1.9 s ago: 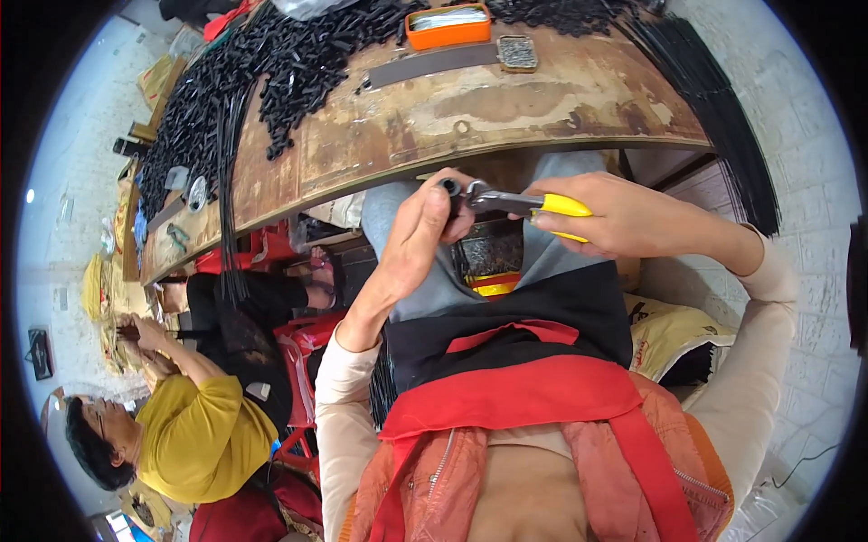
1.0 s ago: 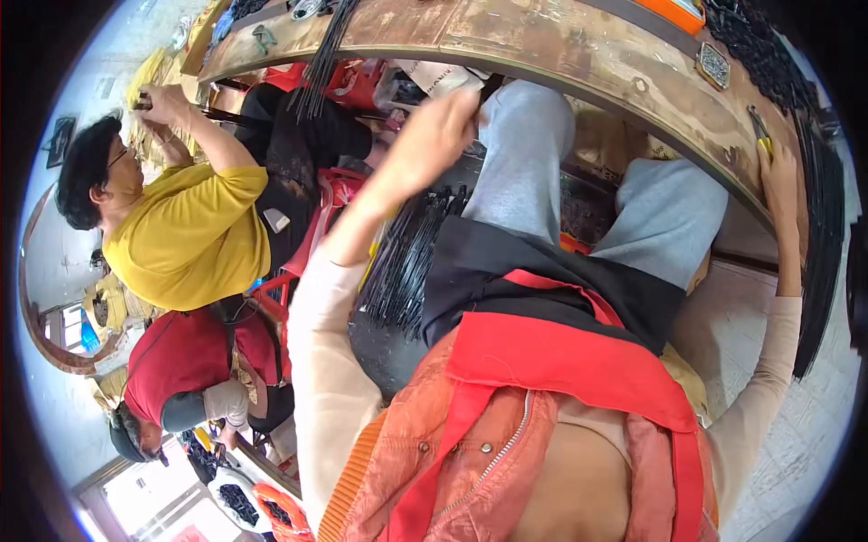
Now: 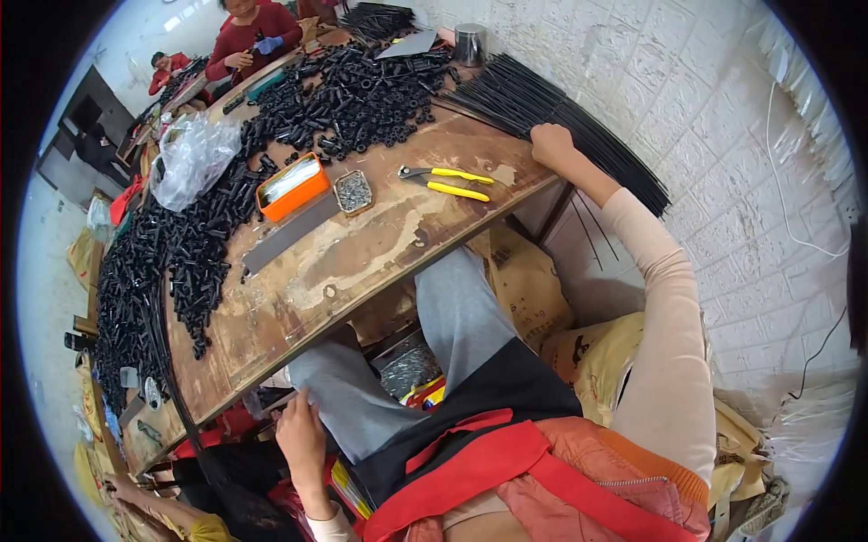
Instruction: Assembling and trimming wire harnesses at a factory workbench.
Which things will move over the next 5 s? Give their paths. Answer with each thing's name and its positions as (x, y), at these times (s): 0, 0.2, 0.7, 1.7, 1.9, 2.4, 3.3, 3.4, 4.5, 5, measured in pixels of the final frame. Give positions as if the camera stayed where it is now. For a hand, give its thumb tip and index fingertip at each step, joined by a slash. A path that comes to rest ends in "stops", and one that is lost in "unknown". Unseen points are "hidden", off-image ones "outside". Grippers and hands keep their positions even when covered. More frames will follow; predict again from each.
bundle of thin black ribs: hidden hidden (548, 129) (257, 275) (256, 327) (240, 316) (265, 309) (260, 318) (297, 355) (294, 350)
left hand: (314, 409)/(305, 391) (333, 406)/(327, 387) (348, 413)/(343, 393) (298, 316)/(325, 292) (254, 317)/(275, 309) (243, 331)/(272, 314) (272, 341)/(299, 325) (269, 343)/(296, 325) (337, 389)/(334, 361) (303, 372)/(326, 356)
right hand: (538, 145)/(539, 143) (538, 147)/(540, 144) (534, 122)/(545, 125) (223, 211)/(224, 218) (288, 151)/(305, 181) (584, 239)/(585, 250) (498, 135)/(497, 130) (495, 130)/(493, 126) (293, 353)/(334, 343) (273, 332)/(279, 329)

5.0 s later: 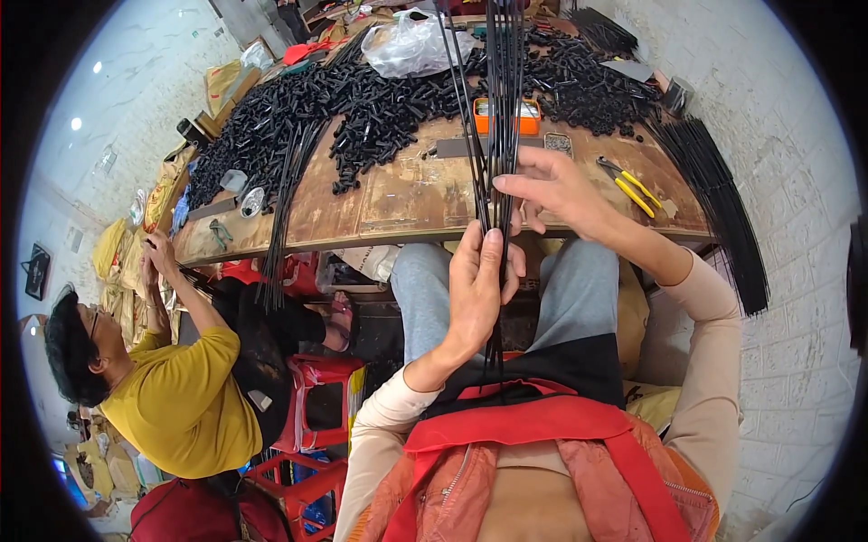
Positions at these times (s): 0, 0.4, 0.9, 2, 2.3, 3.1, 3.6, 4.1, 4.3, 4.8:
bundle of thin black ribs: (496, 210) (552, 173) (482, 196) (413, 185) (419, 171) (455, 170) (494, 184) (507, 183) (513, 189) (501, 196)
single thin black rib: hidden hidden hidden (539, 154) (607, 134) hidden hidden hidden hidden hidden
left hand: (493, 231)/(514, 232) (372, 175)/(394, 172) (480, 184)/(496, 186) (421, 170)/(430, 171) (430, 158)/(442, 146) (473, 182)/(472, 149) (485, 161)/(509, 163) (495, 180)/(525, 190) (506, 183)/(533, 191) (469, 171)/(517, 186)
right hand: (496, 184)/(492, 189) (542, 128)/(541, 145) (488, 160)/(489, 169) (563, 78)/(564, 99) (601, 77)/(600, 95) (617, 117)/(617, 104) (471, 67)/(440, 85) (494, 85)/(458, 93) (502, 106)/(465, 112) (499, 238)/(486, 235)

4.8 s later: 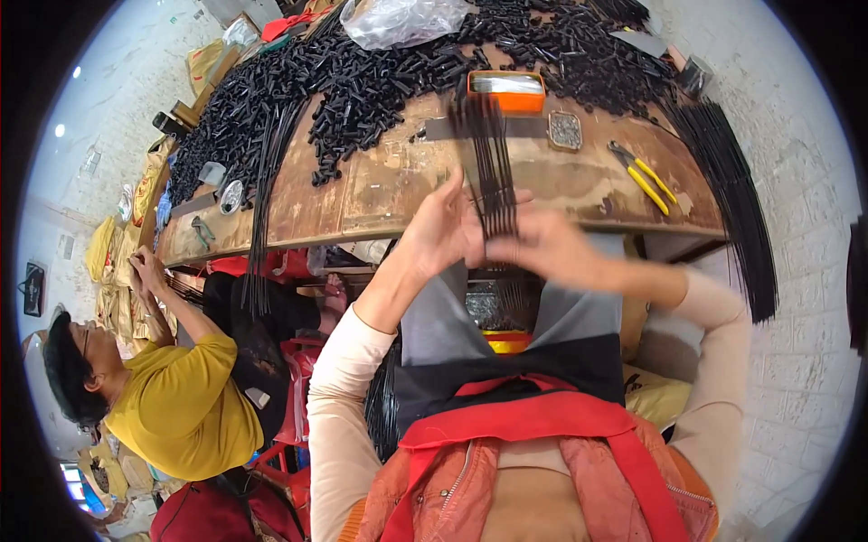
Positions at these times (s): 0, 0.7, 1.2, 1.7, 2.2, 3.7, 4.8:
bundle of thin black ribs: (494, 196) (482, 187) (485, 184) (486, 160) (478, 173) (482, 187) hidden
thin silver wire: hidden hidden hidden (500, 82) (496, 136) (508, 143) hidden
left hand: (455, 165)/(512, 180) (468, 185)/(475, 166) (477, 206)/(482, 181) (500, 203)/(506, 163) (480, 156)/(484, 134) (481, 158)/(483, 136) unknown
right hand: (490, 253)/(476, 247) (473, 228)/(461, 211) (491, 225)/(474, 214) (509, 85)/(510, 81) (548, 153)/(501, 128) (568, 163)/(538, 132) (511, 84)/(511, 83)

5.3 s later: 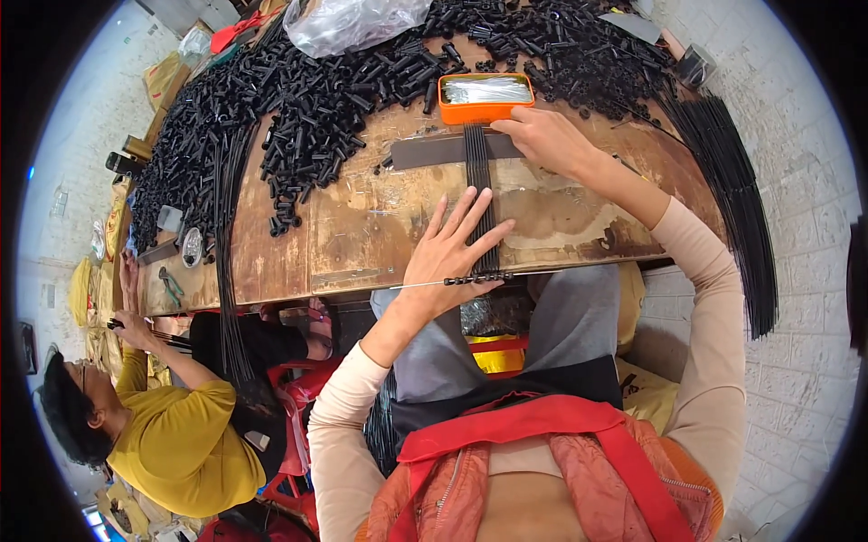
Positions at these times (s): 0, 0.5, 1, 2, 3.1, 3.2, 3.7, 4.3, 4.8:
bundle of thin black ribs: (483, 217) (479, 220) (478, 212) (477, 212) (484, 284) (485, 284) (485, 283) (486, 278) (482, 256)
thin silver wire: (461, 280) (462, 282) (480, 270) (511, 261) (479, 424) (480, 423) (480, 424) (490, 408) (510, 338)
thin silver wire: (488, 131) (479, 134) (472, 126) (460, 126) (465, 137) stops
left hand: (497, 281)/(514, 222) (496, 283)/(512, 224) (495, 280)/(512, 223) (495, 279)/(511, 223) (462, 276)/(513, 238) (463, 277)/(512, 239) (461, 279)/(509, 238) (463, 280)/(508, 236) (438, 235)/(451, 191)
right hand: (517, 136)/(499, 126) (506, 131)/(491, 123) (490, 126)/(485, 121) (482, 117)/(475, 116) (511, 136)/(490, 129) (508, 136)/(488, 129) (509, 136)/(491, 129) (501, 124)/(497, 119) (532, 281)/(483, 214)

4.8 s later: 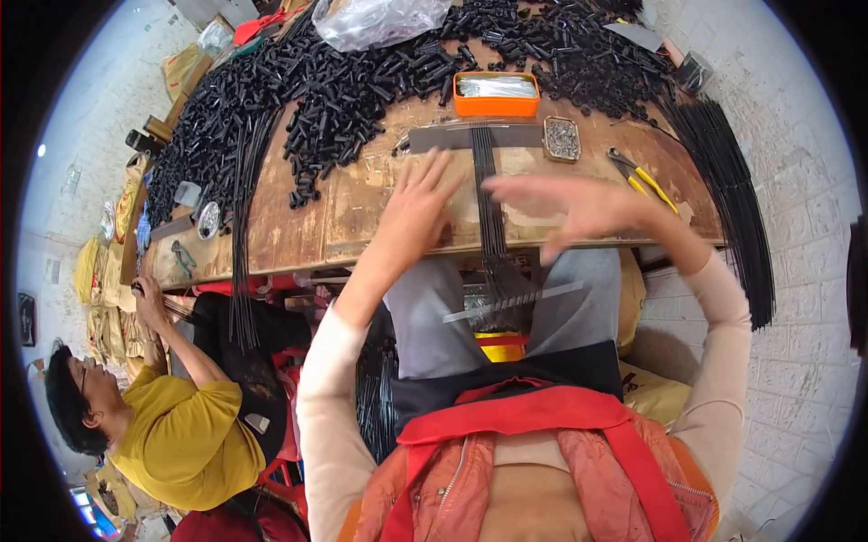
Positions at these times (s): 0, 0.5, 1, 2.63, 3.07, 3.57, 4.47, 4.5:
bundle of thin black ribs: (491, 224) (549, 153) (526, 139) (499, 257) (504, 258) (496, 266) (508, 346) (509, 347)
thin silver wire: (514, 301) hidden hidden hidden hidden hidden (493, 285) (494, 287)
thin silver wire: (477, 127) hidden hidden hidden hidden hidden (518, 248) (519, 249)
long black plastic sleeve: hidden hidden hidden hidden (290, 138) (289, 197) (409, 292) (380, 290)
short black plastic hub: hidden hidden hidden hidden hidden hidden (467, 249) (416, 254)
left hand: (452, 214)/(465, 175) (505, 166)/(542, 183) (495, 194)/(485, 183) (383, 79)/(382, 79) (301, 146)/(294, 136) (302, 197)/(287, 198) (505, 304)/(504, 290) (456, 284)/(451, 270)
right hand: (536, 247)/(493, 189) (551, 42)/(534, 61) (531, 190)/(499, 164) (487, 271)/(487, 266) (491, 268)/(488, 263) (484, 276)/(481, 268) (495, 314)/(484, 310) (495, 317)/(484, 312)

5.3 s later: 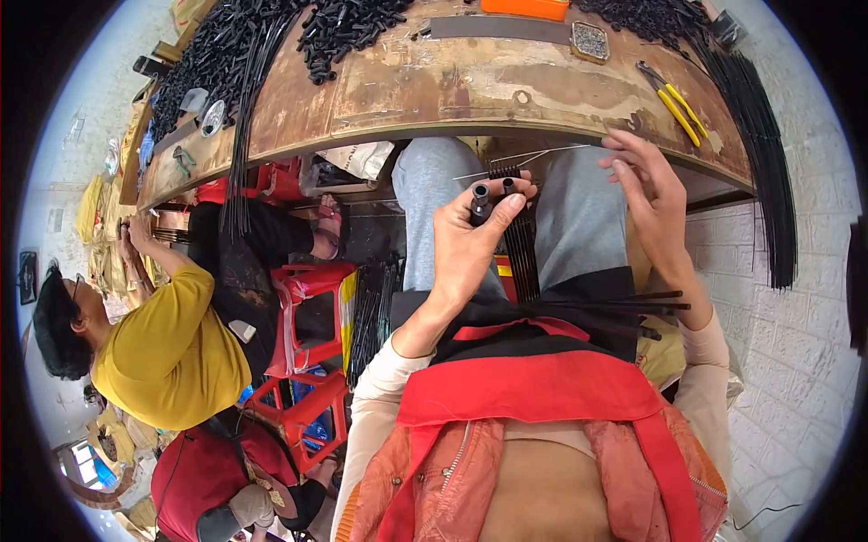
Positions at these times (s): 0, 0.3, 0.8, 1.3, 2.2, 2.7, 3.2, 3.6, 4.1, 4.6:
bundle of thin black ribs: (519, 244) (523, 245) (522, 244) (526, 241) (524, 242) (523, 246) (523, 242) (528, 243) (533, 230) (518, 235)
thin silver wire: (499, 169) (504, 172) (504, 171) (510, 174) (510, 171) (508, 172) (511, 173) (519, 171) (532, 160) (508, 163)
thin silver wire: (545, 152) (542, 159) (538, 157) (543, 161) (540, 159) (544, 158) (540, 160) (530, 160) (529, 152) (497, 156)
long black plastic sleeve: (480, 205) (485, 208) (480, 208) (481, 210) (482, 209) (485, 208) (489, 209) (498, 207) (480, 218) (418, 164)
short black plastic hub: (510, 187) (516, 190) (510, 191) (510, 194) (511, 192) (514, 191) (518, 193) (526, 191) (510, 198) (444, 142)
left hand: (519, 198)/(526, 189) (526, 202)/(532, 192) (520, 201)/(528, 189) (523, 206)/(530, 191) (522, 203)/(528, 188) (525, 203)/(532, 188) (527, 205)/(534, 189) (537, 204)/(542, 189) (517, 212)/(521, 197) (444, 150)/(456, 139)
right hand: (617, 167)/(612, 135) (601, 169)/(585, 146) (609, 171)/(587, 144) (612, 179)/(594, 155) (611, 175)/(592, 153) (617, 168)/(597, 149) (610, 174)/(589, 152) (603, 169)/(584, 147) (524, 222)/(518, 210) (506, 222)/(502, 218)

